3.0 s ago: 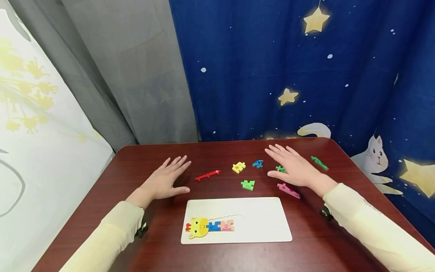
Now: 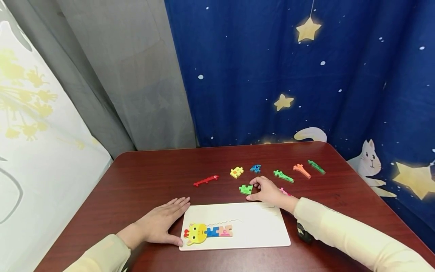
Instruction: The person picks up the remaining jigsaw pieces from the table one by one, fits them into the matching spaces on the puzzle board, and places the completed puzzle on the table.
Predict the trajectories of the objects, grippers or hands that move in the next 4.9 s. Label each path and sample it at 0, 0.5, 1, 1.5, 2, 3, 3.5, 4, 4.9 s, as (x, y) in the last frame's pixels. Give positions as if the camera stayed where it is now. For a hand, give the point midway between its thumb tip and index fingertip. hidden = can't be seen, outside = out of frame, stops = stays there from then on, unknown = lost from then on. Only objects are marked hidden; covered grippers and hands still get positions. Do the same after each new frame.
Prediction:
light green square puzzle piece: (246, 190) (246, 190) (247, 189) (247, 186) (248, 185) (245, 199) (243, 211) (241, 220) (238, 228)
right hand: (245, 192) (245, 192) (245, 192) (246, 189) (246, 187) (245, 203) (242, 214) (240, 224) (237, 232)

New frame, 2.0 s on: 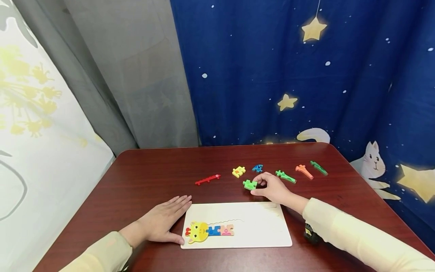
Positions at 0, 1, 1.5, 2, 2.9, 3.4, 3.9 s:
light green square puzzle piece: (250, 184) (248, 199) (245, 211) (243, 220) (240, 228) stops
right hand: (249, 187) (247, 203) (244, 214) (242, 223) (239, 232) stops

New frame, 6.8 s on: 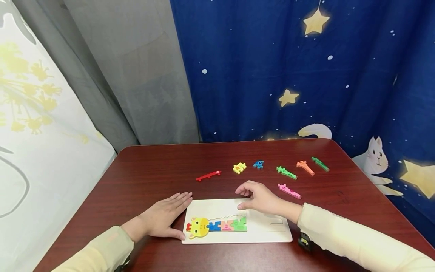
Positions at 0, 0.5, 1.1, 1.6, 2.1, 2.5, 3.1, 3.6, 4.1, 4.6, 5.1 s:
right hand: (233, 202) (228, 189) (224, 178) (219, 172) (214, 173) stops

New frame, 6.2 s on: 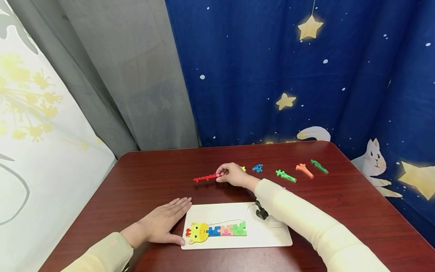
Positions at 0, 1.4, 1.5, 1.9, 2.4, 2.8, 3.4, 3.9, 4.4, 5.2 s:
long red puzzle piece: (208, 178) (218, 181) (218, 182) (221, 184) (224, 191) (226, 199) (225, 210) (225, 216) (225, 219) (226, 221)
right hand: (213, 178) (225, 182) (225, 184) (228, 187) (231, 194) (233, 203) (232, 213) (232, 219) (233, 222) (232, 225)

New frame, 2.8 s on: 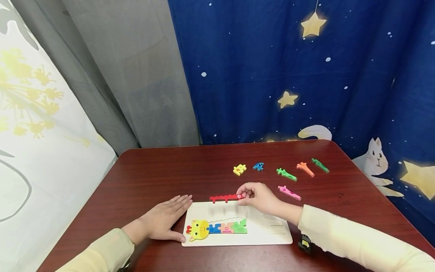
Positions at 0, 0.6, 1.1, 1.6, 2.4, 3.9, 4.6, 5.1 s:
long red puzzle piece: (226, 197) (226, 208) (226, 214) (226, 217) stops
right hand: (234, 201) (233, 211) (233, 217) (233, 220) stops

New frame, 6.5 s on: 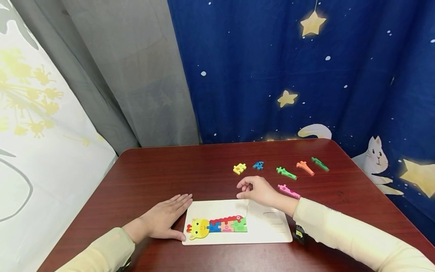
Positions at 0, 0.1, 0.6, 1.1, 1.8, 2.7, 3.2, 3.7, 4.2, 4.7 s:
right hand: (234, 193) (234, 191) (237, 178) (237, 172) stops

